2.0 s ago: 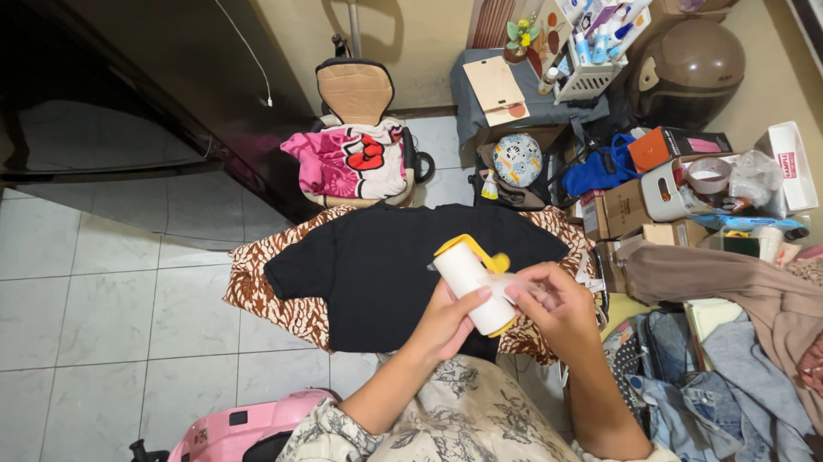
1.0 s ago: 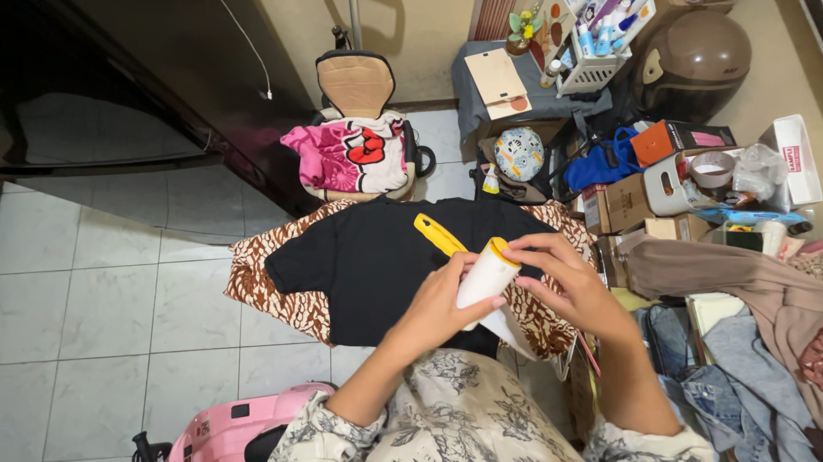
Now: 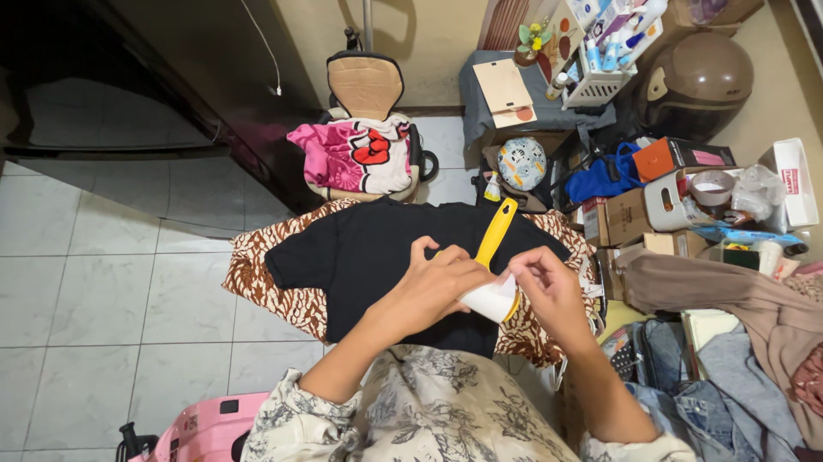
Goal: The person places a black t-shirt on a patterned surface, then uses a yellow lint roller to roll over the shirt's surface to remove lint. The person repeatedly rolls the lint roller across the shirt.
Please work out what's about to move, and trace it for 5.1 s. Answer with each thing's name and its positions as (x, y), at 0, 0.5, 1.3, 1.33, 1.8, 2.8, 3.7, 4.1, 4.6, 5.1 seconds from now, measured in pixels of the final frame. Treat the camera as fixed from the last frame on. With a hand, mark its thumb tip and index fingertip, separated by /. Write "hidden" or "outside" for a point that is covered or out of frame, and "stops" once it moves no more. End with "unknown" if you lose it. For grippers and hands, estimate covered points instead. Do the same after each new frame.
yellow lint roller: (489, 289) (464, 256) (467, 273) (467, 273) (461, 274) (458, 277) (464, 285) stops
white lint roller sheet: (504, 280) (482, 280) (506, 285) (508, 286) (500, 280) (480, 291) (501, 290) stops
left hand: (467, 310)/(496, 276) (435, 272)/(461, 274) (466, 295)/(470, 272) (463, 296)/(470, 273) (457, 286)/(466, 265) (473, 294)/(470, 274) (457, 284)/(478, 280) (457, 285)/(471, 272) stops
right hand: (517, 267)/(515, 266) (503, 285)/(504, 282) (540, 263)/(534, 263) (542, 260)/(535, 261) (535, 262)/(515, 260) (487, 299)/(501, 270) (497, 303)/(492, 286) (499, 299)/(490, 290) (505, 292)/(497, 293) (505, 299)/(501, 294)

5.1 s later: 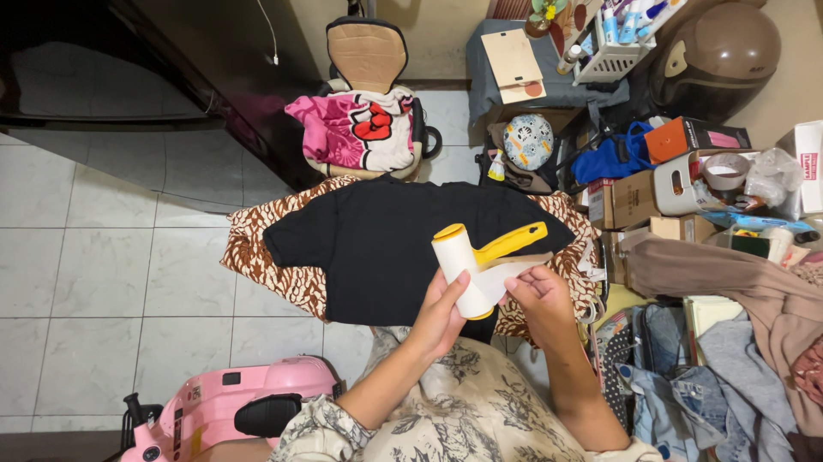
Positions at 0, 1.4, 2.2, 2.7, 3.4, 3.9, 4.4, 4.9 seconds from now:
yellow lint roller: (465, 268) (467, 270) (463, 276) (463, 287) (455, 280) stops
white lint roller sheet: (505, 275) (497, 277) (515, 267) (529, 261) (527, 255) (510, 259) (537, 245) (543, 240)
left hand: (463, 273)/(471, 257) (469, 273)/(470, 255) (442, 271)/(469, 255) (448, 281)/(466, 257) (455, 281)/(457, 252) (443, 272)/(457, 255) (437, 270)/(452, 259) (443, 263)/(455, 258)
right hand: (508, 282)/(504, 276) (495, 270)/(496, 269) (541, 259)/(541, 263) (572, 246)/(566, 245) (573, 239)/(570, 239) (551, 244)/(547, 250) (594, 231)/(590, 234) (602, 229)/(604, 234)

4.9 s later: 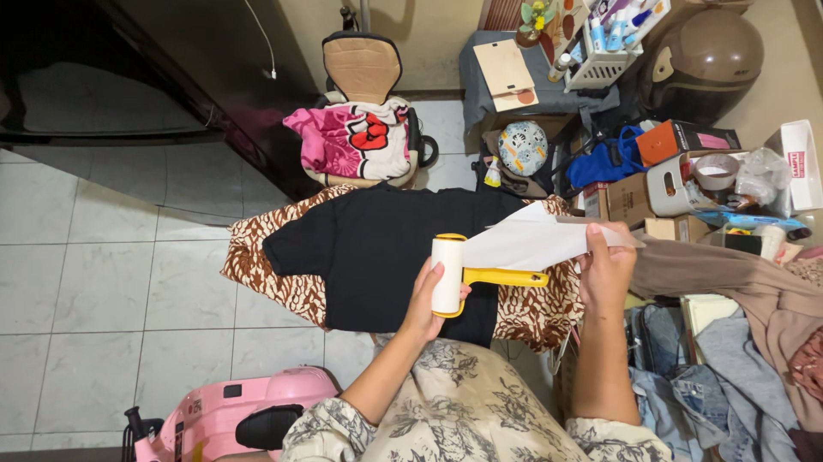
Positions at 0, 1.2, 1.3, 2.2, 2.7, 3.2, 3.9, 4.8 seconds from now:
yellow lint roller: (451, 275) (469, 275) (464, 273) (460, 268) (455, 266) (455, 266) (451, 272) (516, 288)
white lint roller sheet: (538, 239) (559, 289) (554, 289) (583, 287) (590, 276) (571, 277) (574, 266) (574, 266)
left hand: (440, 264)/(452, 258) (445, 262)/(473, 268) (441, 261)/(469, 267) (436, 256)/(466, 263) (432, 253)/(463, 263) (431, 253)/(462, 262) (417, 257)/(449, 262) (346, 305)/(328, 302)
right hand: (594, 227)/(596, 232) (552, 289)/(561, 267) (540, 294)/(554, 270) (564, 283)/(575, 272) (596, 263)/(589, 271) (582, 263)/(576, 264) (477, 290)/(473, 273) (489, 310)/(494, 306)

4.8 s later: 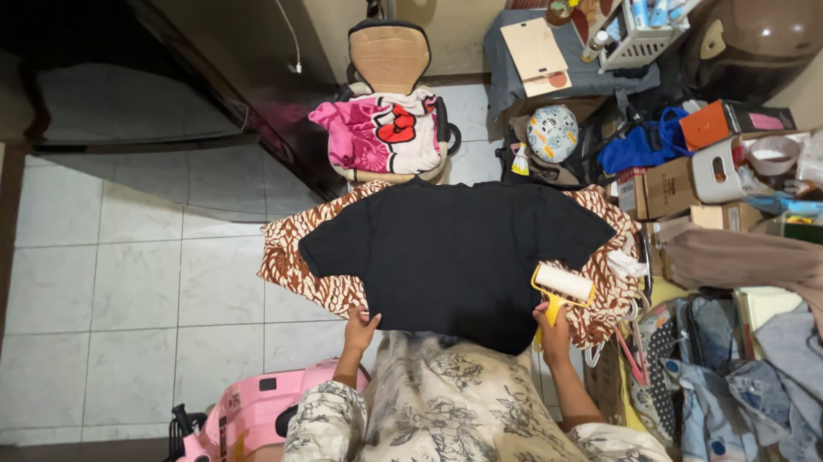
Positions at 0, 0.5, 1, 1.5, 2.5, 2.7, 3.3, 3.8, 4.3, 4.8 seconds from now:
yellow lint roller: (562, 286) (533, 299) (547, 301) (501, 292) (503, 166) (501, 203) (423, 214) (372, 214) (413, 210) (313, 236)
black t-shirt: (453, 261) (445, 261) (447, 265) (449, 258) (454, 260) (454, 258) (443, 260) (438, 264) (437, 256) (447, 242)
left hand: (384, 306)/(366, 302) (378, 308)/(368, 311) (376, 312)/(367, 318) (336, 260)/(341, 269) (317, 265)/(317, 270) (318, 259)/(300, 263) (328, 282)/(305, 256) (333, 289)/(303, 256) (328, 279)/(305, 273) (327, 284)/(314, 285)
right hand: (533, 309)/(538, 305) (517, 329)/(512, 318) (543, 329)/(545, 324) (501, 316)/(507, 315) (518, 177)/(526, 185) (525, 207)/(532, 208) (440, 213)/(446, 213) (395, 209)/(404, 205) (431, 204)/(433, 203) (333, 233)/(343, 229)

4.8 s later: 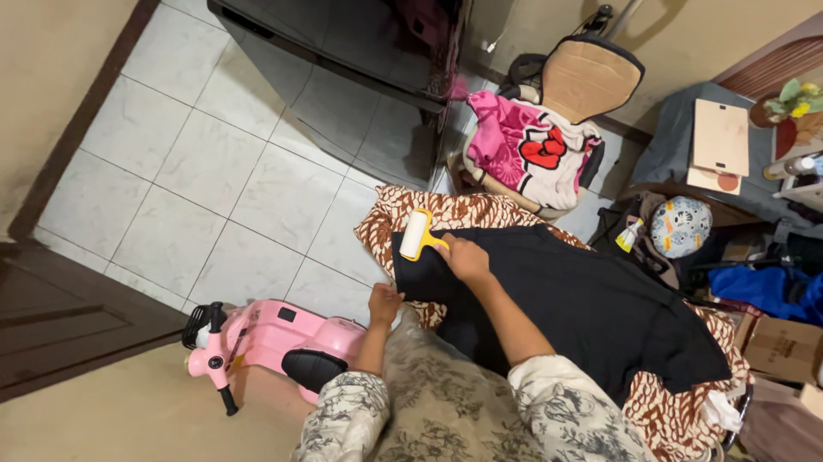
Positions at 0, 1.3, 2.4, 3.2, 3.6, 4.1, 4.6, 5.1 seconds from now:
yellow lint roller: (418, 236) (361, 275) (411, 284) (618, 378) (669, 394) (583, 321) (480, 268) (620, 340)
black t-shirt: (553, 314) (545, 315) (547, 321) (537, 325) (540, 325) (537, 323) (548, 320) (537, 320)
left hand: (407, 288)/(394, 283) (393, 291)/(397, 290) (388, 289)/(408, 302) (442, 288)/(432, 293) (432, 283)/(425, 292) (425, 283)/(422, 296) (442, 278)/(429, 294) (438, 272)/(429, 282)
right hand: (440, 245)/(448, 243) (392, 280)/(402, 277) (442, 295)/(451, 296) (641, 390)/(662, 397) (711, 414)/(723, 417) (612, 333)/(623, 338) (496, 279)/(511, 284) (643, 351)/(666, 356)

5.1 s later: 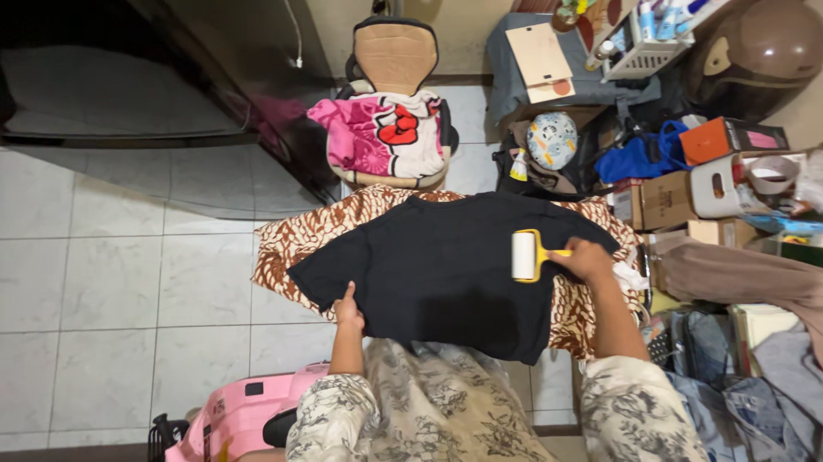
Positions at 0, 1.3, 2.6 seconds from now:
yellow lint roller: (527, 255) (391, 239) (553, 286)
left hand: (351, 273)/(351, 285) (351, 247)/(343, 243) (366, 279)/(363, 296)
right hand: (545, 255)/(566, 251) (410, 238)/(426, 232) (545, 306)/(549, 307)

